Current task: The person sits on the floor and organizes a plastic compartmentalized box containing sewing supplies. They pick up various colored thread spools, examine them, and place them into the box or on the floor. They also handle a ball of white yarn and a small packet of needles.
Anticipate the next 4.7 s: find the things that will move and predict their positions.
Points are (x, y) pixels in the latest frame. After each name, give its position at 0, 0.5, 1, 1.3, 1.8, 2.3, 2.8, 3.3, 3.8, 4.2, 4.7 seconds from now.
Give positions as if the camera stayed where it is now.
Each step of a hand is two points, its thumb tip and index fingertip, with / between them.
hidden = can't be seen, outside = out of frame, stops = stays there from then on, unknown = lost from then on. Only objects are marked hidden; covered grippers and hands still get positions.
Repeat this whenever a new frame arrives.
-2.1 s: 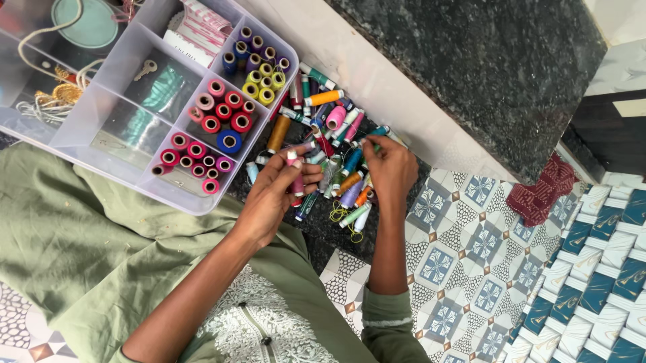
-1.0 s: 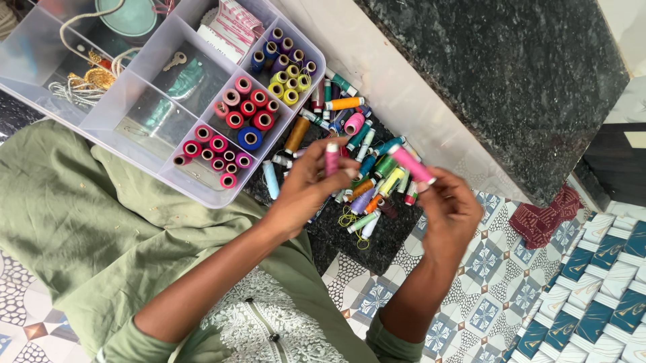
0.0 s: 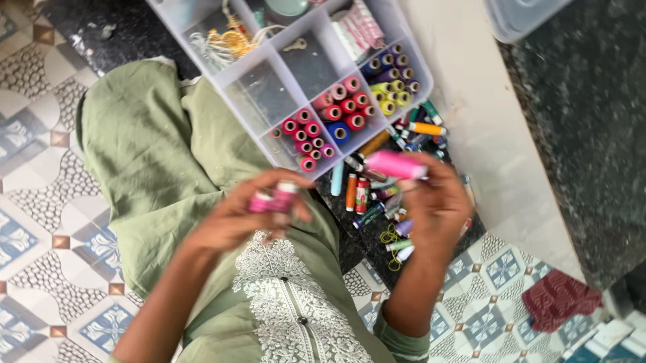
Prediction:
slim mauve-pink thread spool: (262, 203) (216, 178) (274, 163) (286, 147) (353, 154) (362, 186) (395, 185) hidden hidden hidden hidden
slim bright pink thread spool: (283, 199) (202, 177) (256, 173) (220, 154) hidden hidden hidden (238, 126) (262, 124) (279, 135) (359, 138)
thick bright pink thread spool: (395, 165) (273, 154) (266, 153) (261, 152) hidden hidden hidden (287, 142) (325, 140) (350, 162) (395, 175)
left hand: (282, 223)/(308, 182) (220, 167)/(230, 155) (271, 186)/(286, 154) (239, 164)/(252, 114) (267, 162)/(270, 155) (279, 157)/(280, 165) (274, 155)/(270, 159) (270, 147)/(261, 129) (296, 142)/(296, 131) (313, 153)/(317, 143) (376, 156)/(379, 148)
right hand: (404, 179)/(418, 159) (281, 162)/(274, 147) (282, 162)/(275, 139) (310, 153)/(310, 137) (377, 147)/(378, 131) (389, 180)/(389, 167) (419, 170)/(407, 158) (322, 175)/(320, 178) (318, 197)/(309, 191) (339, 188)/(332, 183) (417, 147)/(404, 157)

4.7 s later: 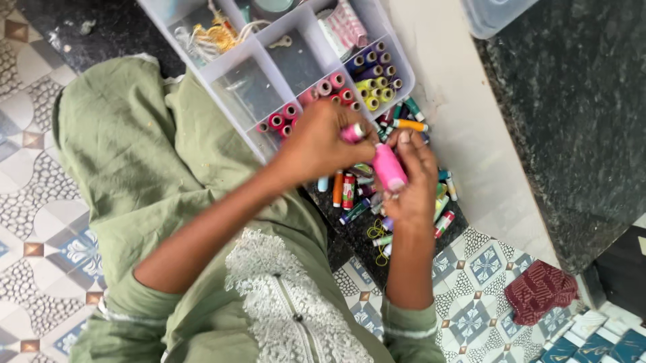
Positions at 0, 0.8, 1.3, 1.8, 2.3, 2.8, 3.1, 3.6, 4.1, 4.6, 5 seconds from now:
slim mauve-pink thread spool: hidden hidden hidden hidden hidden (386, 162) (382, 162) (374, 158) (363, 149) (352, 141) (344, 134)
slim bright pink thread spool: (352, 132) (389, 135) (417, 138) (372, 138) (347, 142) (286, 123) (270, 130) (266, 128) (199, 136) (184, 157) (240, 138)
thick bright pink thread spool: (389, 167) (407, 158) (470, 147) (406, 146) (382, 154) (343, 142) (331, 142) (320, 142) (290, 146) (272, 151) (270, 149)
left hand: (370, 149)/(372, 142) (385, 166)/(404, 145) (436, 165)/(453, 130) (382, 154)/(400, 125) (359, 162)/(377, 133) (324, 153)/(327, 123) (312, 155)/(315, 124) (311, 159)/(305, 127) (248, 136)/(237, 107) (218, 149)/(206, 120) (238, 158)/(251, 113)
right hand: (408, 141)/(395, 151) (441, 169)/(428, 174) (442, 152)/(435, 159) (408, 181)/(404, 179) (416, 162)/(416, 156) (351, 157)/(361, 130) (339, 156)/(348, 129) (327, 157)/(332, 129) (304, 157)/(298, 134) (282, 154)/(274, 141) (330, 141)/(318, 114)

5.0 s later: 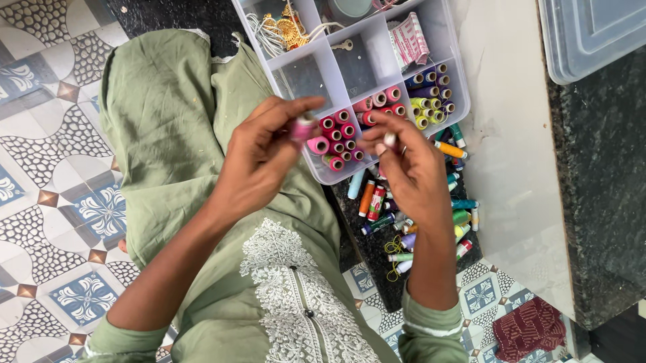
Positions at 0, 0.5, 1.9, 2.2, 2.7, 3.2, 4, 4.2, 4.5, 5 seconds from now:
slim mauve-pink thread spool: (390, 143) (367, 153) (331, 160) (323, 162) stops
light blue thread spool: (355, 184) (355, 184) (355, 184) (355, 184) (355, 184) (372, 175) (453, 206) (405, 249) (408, 249) (477, 214)
left hand: (290, 147)/(315, 105) (311, 146)/(319, 130) (316, 136)/(317, 123) (319, 126)/(324, 117) (345, 119)/(345, 104) (388, 178)/(396, 150) (405, 233)/(409, 225) (404, 222)/(405, 216) (405, 227)/(403, 220) (414, 190)/(416, 181)
right hand: (380, 148)/(375, 119) (376, 152)/(388, 131) (335, 165)/(342, 151) (374, 162)/(379, 153) (453, 198)/(459, 192) (352, 192)/(364, 195) (421, 224)/(430, 222) (396, 258)/(404, 244) (395, 258)/(404, 245) (437, 234)/(442, 225)

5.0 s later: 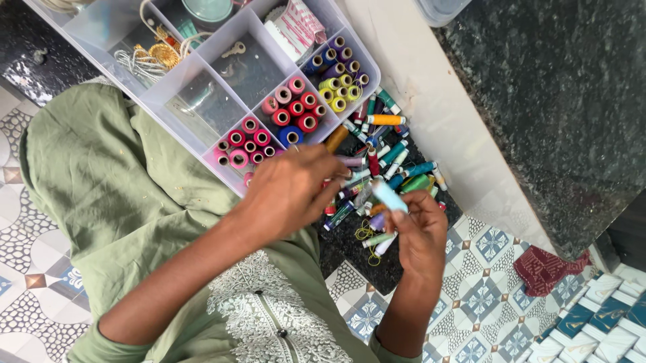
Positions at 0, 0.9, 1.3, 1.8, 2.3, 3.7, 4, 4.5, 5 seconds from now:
light blue thread spool: (389, 197) (336, 214) stops
neon yellow thread spool: (353, 92) (344, 92) (349, 92) (370, 132) (351, 155) (328, 150) (341, 150) (343, 149) (328, 131)
left hand: (338, 184)/(338, 174) (334, 200)/(345, 181) (334, 206)/(346, 187) (336, 173)/(326, 130) (332, 167)/(338, 142) (318, 156)/(321, 134) (326, 161)/(329, 139) (325, 153)/(328, 137) (316, 147)/(310, 130)
right hand: (391, 214)/(395, 202) (347, 91)/(364, 91) (358, 89)/(370, 81) (393, 153)/(404, 137) (376, 162)/(379, 140) (357, 185)/(360, 182) (341, 193)/(342, 183) (360, 173)/(362, 156) (360, 212)/(354, 205)

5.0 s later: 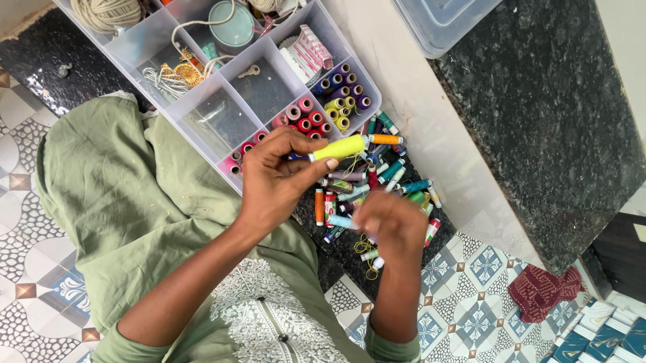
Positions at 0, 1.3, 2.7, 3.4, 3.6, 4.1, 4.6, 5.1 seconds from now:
neon yellow thread spool: (339, 149) (356, 169) (334, 215) (341, 180) (347, 186) (369, 121) (355, 116) (355, 116)
left hand: (328, 163)/(323, 147) (340, 186)/(344, 173) (321, 212)/(332, 197) (336, 185)/(337, 172) (344, 184)/(337, 169) (323, 165)/(320, 150) (313, 170)/(313, 156) (339, 233)/(343, 225)
right hand: (366, 223)/(361, 217) (380, 172)/(383, 163) (347, 201)/(359, 191) (346, 189)/(348, 171) (348, 195)/(351, 178) (383, 132)/(384, 112) (388, 131)/(394, 119) (364, 171)/(368, 164)

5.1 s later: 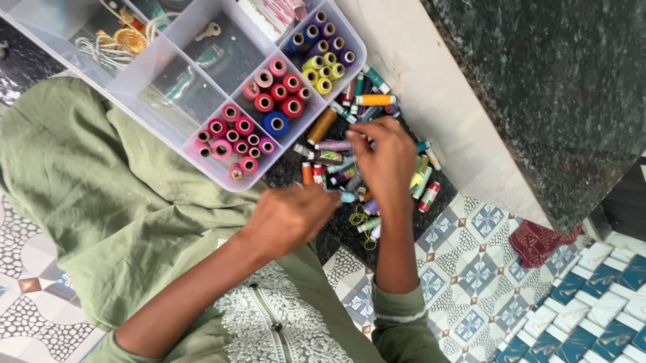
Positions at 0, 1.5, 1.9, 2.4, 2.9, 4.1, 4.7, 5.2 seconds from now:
mustard brown thread spool: (322, 125) (335, 179) (332, 181) (323, 175) hidden (347, 110) stops
bright orange-yellow thread spool: (374, 100) (374, 100) (384, 101) (399, 103) (463, 162) (353, 137) stops
left hand: (328, 205)/(332, 197) (336, 197)/(341, 159) (333, 194)/(337, 162) (325, 189)/(326, 158) (342, 154)/(359, 116) (314, 184)/(330, 164) (326, 172)/(338, 151) (325, 171)/(332, 149)
right hand: (352, 133)/(356, 124) (417, 173)/(423, 162) (370, 110)/(370, 97) (400, 110)/(406, 93) (474, 166)/(493, 154) (403, 148)/(406, 135) (412, 146)/(409, 136) (393, 142)/(393, 137)

